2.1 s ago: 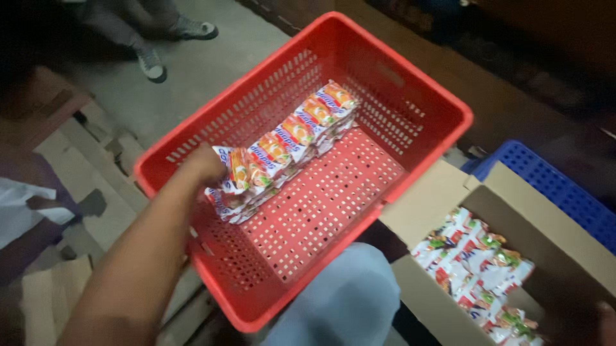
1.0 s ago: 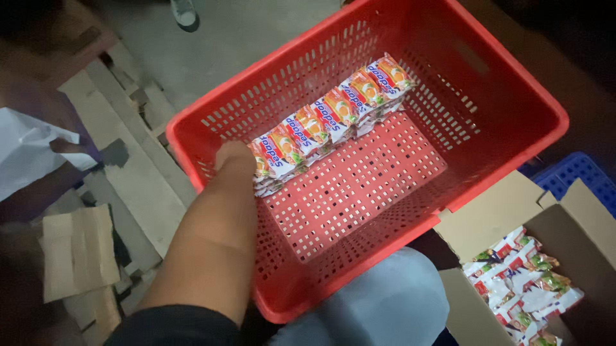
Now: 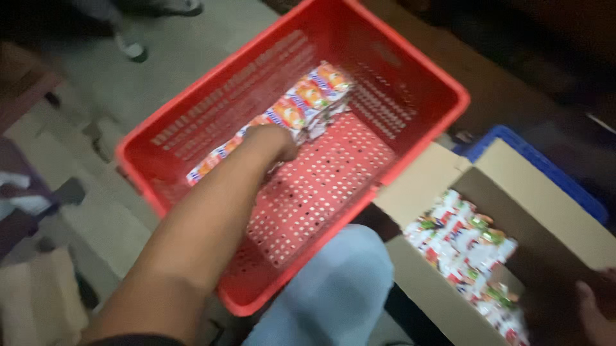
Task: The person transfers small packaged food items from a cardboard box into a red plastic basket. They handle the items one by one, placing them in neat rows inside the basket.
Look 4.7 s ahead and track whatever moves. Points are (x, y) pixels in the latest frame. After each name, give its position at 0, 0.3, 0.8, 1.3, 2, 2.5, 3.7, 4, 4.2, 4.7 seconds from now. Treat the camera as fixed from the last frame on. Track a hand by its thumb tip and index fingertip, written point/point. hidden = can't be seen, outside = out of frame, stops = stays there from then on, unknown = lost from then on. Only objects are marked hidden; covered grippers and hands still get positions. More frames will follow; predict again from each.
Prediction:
Sedaap instant noodle packet: hidden hidden (501, 265) (545, 264) (614, 186) (324, 94) (330, 77) stops
left hand: (293, 157)/(282, 153) (517, 194)/(482, 195) (515, 242)/(507, 236) (554, 242)/(504, 250) (598, 205)/(585, 190) (320, 105)/(316, 100) (382, 55)/(380, 49) (562, 210)/(556, 213) (532, 256)/(511, 253) (522, 234)/(502, 235)
right hand: (579, 284)/(599, 270) (600, 297)/(601, 288) (499, 276)/(496, 281) (583, 284)/(561, 283) outside (576, 289)/(611, 290) (575, 294)/(612, 290) (575, 290)/(613, 288) (593, 292)/(611, 287) (482, 258)/(484, 270)

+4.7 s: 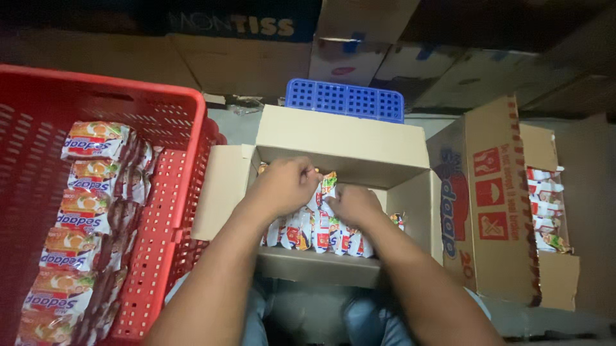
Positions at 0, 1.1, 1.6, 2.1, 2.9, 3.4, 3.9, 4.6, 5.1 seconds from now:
Sedaap instant noodle packet: (327, 192) (295, 115) (67, 186) (83, 181) (82, 175) stops
Sedaap instant noodle packet: hidden hidden hidden hidden hidden (312, 202) (305, 178) (307, 187) (360, 165)
left hand: (313, 179)/(307, 187) (280, 142)/(278, 128) (69, 202)/(76, 203) (78, 188)/(77, 198) (72, 133)/(81, 137) (310, 182)/(315, 179) (301, 169)/(306, 167) (298, 167)/(304, 165) (315, 158)/(312, 166)
right hand: (328, 204)/(339, 210) (410, 163)/(413, 151) (406, 162)/(418, 152) unknown

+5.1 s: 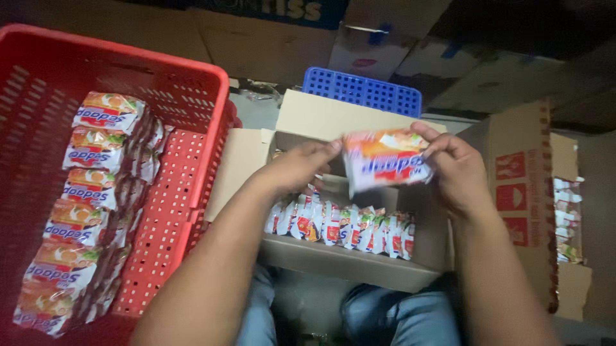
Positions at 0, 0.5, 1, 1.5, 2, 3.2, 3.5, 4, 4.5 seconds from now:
Sedaap instant noodle packet: (387, 160) (349, 128) (66, 168) (71, 194) (79, 185) stops
Sedaap instant noodle packet: hidden hidden (318, 173) (318, 173) (318, 173) (314, 169) (320, 174) (401, 153) (295, 119)
left hand: (340, 148)/(333, 157) (349, 147)/(343, 134) (73, 189)/(70, 173) (74, 200)/(71, 215) (75, 183)/(73, 196) (299, 159)/(297, 163) (290, 154)/(292, 157) (344, 195)/(338, 169) (279, 154)/(278, 136)
right hand: (424, 165)/(424, 166) (432, 152)/(435, 157) (430, 170)/(443, 154) (416, 152)/(428, 134) (432, 169)/(450, 155) (301, 183)/(318, 191) (316, 191)/(327, 193) (409, 189)/(409, 160) (430, 174)/(439, 148)

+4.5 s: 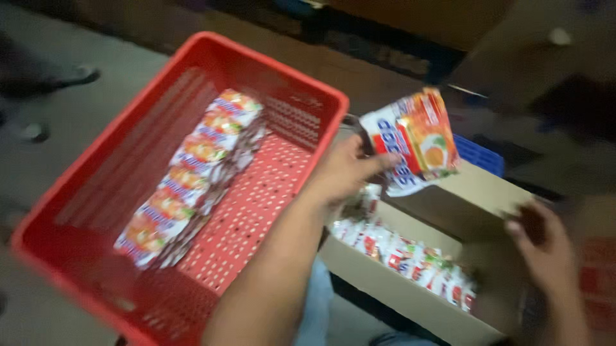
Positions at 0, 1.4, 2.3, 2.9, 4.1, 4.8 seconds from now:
Sedaap instant noodle packet: (411, 142) (178, 181) stops
Sedaap instant noodle packet: hidden (372, 196) (372, 196) (372, 196) (470, 167) (157, 198)
left hand: (397, 165)/(392, 152) (175, 192)/(175, 200) (421, 195)/(410, 200) (401, 144)/(393, 155) (458, 181)/(449, 165) (150, 218)/(143, 216)
right hand: (510, 229)/(525, 207) (504, 229)/(531, 217) (499, 230)/(497, 230) (390, 209)/(390, 216) (467, 241)/(478, 210) (478, 240)/(509, 224)

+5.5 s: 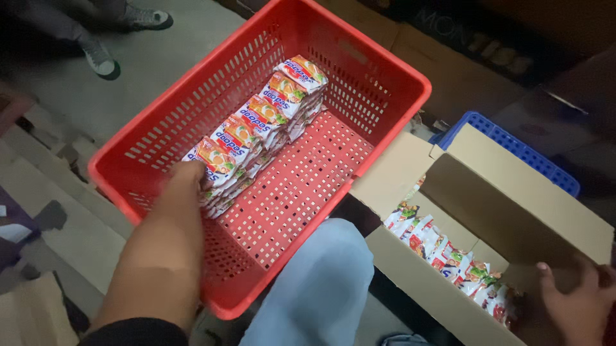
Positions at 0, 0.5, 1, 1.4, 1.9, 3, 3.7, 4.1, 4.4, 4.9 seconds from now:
Sedaap instant noodle packet: (415, 186) (415, 186) (415, 186) (415, 186) (423, 186) (556, 181) (192, 188) (193, 187) (200, 198) (197, 187)
left hand: (205, 173)/(197, 174) (255, 104)/(252, 105) (496, 196)/(482, 199) (478, 130)/(471, 141) (470, 121)/(465, 133) (518, 200)/(508, 168) (185, 200)/(173, 189) (182, 187)/(172, 183) (186, 184)/(177, 183) (231, 162)/(230, 165)
right hand: (542, 272)/(580, 258) (549, 276)/(582, 262) (561, 265)/(567, 259) (460, 218)/(453, 220) (412, 199)/(413, 206) (559, 272)/(556, 253) (545, 268)/(539, 250) (530, 266)/(524, 249) (515, 267)/(511, 248) (558, 286)/(552, 266)

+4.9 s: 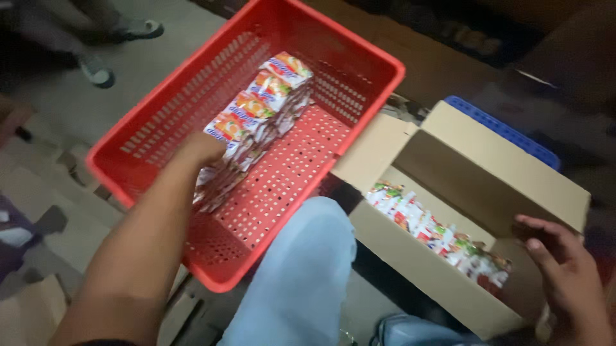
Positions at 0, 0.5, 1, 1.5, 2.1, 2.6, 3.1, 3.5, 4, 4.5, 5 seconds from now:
Sedaap instant noodle packet: hidden (513, 281) (475, 279) (509, 264) (565, 208) (501, 124) (282, 81) (277, 75) (281, 69) (268, 57) (268, 57)
left hand: (220, 151)/(219, 155) (460, 147)/(467, 149) (483, 198)/(485, 195) (493, 194)/(497, 189) (542, 199)/(496, 185) (490, 135)/(478, 122) (277, 84)/(272, 88) (273, 75)/(263, 83) (278, 65)/(270, 72) (367, 32)/(364, 31) (472, 241)/(466, 228)
right hand: (529, 244)/(524, 226) (545, 246)/(544, 230) (479, 265)/(490, 265) (530, 264)/(524, 262) outside (559, 238)/(582, 226) (533, 239)/(573, 226) (535, 244)/(578, 233) (538, 248)/(580, 240) (534, 236)/(567, 222) (538, 244)/(542, 234)

